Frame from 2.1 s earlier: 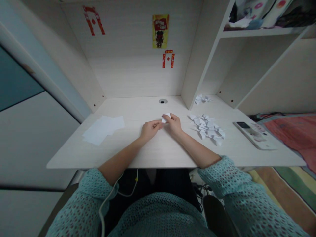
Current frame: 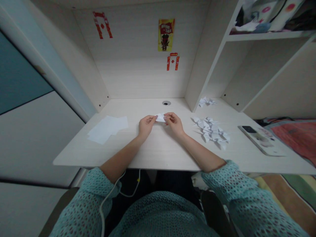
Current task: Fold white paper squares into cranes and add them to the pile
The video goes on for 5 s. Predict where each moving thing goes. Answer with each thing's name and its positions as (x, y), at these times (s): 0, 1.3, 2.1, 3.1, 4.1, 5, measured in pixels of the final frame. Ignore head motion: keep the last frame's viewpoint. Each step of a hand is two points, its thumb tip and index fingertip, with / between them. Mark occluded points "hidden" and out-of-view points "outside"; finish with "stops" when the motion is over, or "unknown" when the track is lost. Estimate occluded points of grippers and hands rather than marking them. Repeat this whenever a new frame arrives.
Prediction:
left hand: (158, 117)/(158, 119) (159, 118)/(155, 112) (160, 119)/(157, 111) (163, 122)/(162, 115) (159, 119)/(156, 110) (160, 122)/(160, 114)

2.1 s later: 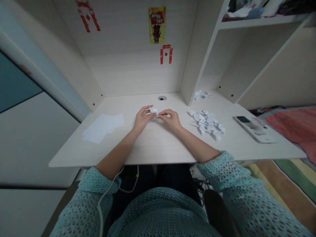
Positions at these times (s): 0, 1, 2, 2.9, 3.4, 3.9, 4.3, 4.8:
left hand: (156, 115)/(152, 107) (158, 118)/(157, 111) (155, 114)/(151, 105) (156, 117)/(156, 110) (156, 118)/(157, 110) (153, 115)/(153, 110) (152, 114)/(153, 110) unknown
right hand: (157, 116)/(158, 116) (161, 115)/(159, 113) (164, 113)/(159, 109) (159, 117)/(156, 114) (159, 116)/(156, 114) (160, 115)/(158, 112) (157, 117)/(157, 112) (159, 115)/(156, 113)

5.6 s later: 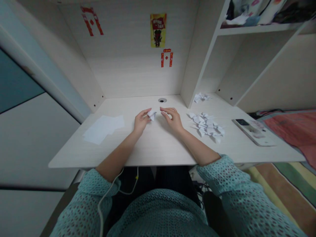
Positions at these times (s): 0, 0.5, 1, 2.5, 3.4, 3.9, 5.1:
folded white origami paper: (152, 115) (156, 117) (158, 117) (157, 119) (158, 114) stops
left hand: (151, 115)/(151, 110) (155, 119)/(156, 113) (154, 120)/(159, 113) (157, 117)/(156, 114) (155, 116)/(155, 113) (153, 116)/(155, 115) (156, 119)/(155, 112)
right hand: (162, 113)/(159, 108) (157, 120)/(156, 113) (158, 118)/(157, 114) (157, 119)/(155, 115) (162, 116)/(160, 110) (162, 115)/(161, 108) (161, 116)/(159, 111)

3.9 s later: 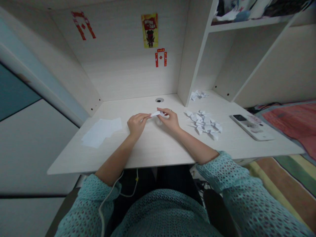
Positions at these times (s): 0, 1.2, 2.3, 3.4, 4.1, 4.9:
left hand: (150, 117)/(151, 116) (153, 119)/(151, 113) (154, 120)/(156, 116) (154, 118)/(154, 115) (153, 119)/(154, 116) (156, 121)/(154, 114)

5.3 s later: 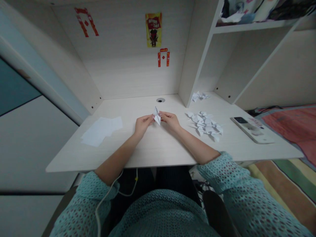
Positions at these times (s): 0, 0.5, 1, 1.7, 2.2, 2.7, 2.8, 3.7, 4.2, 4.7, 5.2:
folded white origami paper: (157, 117) (158, 118) (157, 120) (155, 120) (155, 120) (154, 119) (154, 119) (154, 119) (153, 119) (153, 119) (150, 117)
left hand: (155, 117)/(155, 115) (156, 118)/(156, 118) (156, 119)/(155, 118) (154, 116)/(155, 118) (154, 116)/(155, 117) (153, 115)/(154, 116) (153, 115)/(154, 117) (153, 116)/(153, 117) (148, 113)/(153, 116) (151, 114)/(153, 116) (145, 112)/(148, 114)
right hand: (159, 114)/(157, 113) (158, 116)/(158, 114) (158, 117)/(157, 116) (157, 116)/(157, 117) (157, 116)/(156, 118) (155, 118)/(155, 120) (155, 118)/(155, 121) (154, 120)/(157, 123) (154, 121)/(157, 124) (154, 120)/(156, 124) (155, 120)/(155, 123)

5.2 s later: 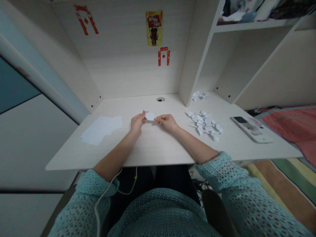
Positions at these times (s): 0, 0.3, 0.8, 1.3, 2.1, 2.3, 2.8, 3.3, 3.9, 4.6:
left hand: (145, 111)/(148, 113) (148, 112)/(149, 113) (151, 114)/(153, 115) (152, 114)/(153, 116) (149, 112)/(151, 113) (153, 115)/(154, 115) (150, 113)/(152, 115) (151, 113)/(153, 116) (156, 118)/(154, 107) (155, 117)/(153, 109)
right hand: (155, 119)/(155, 122) (158, 114)/(158, 116) (156, 118)/(155, 113) (158, 115)/(156, 112) (157, 116)/(155, 114) (158, 115)/(158, 114) (154, 119)/(156, 114) (156, 116)/(158, 117) stops

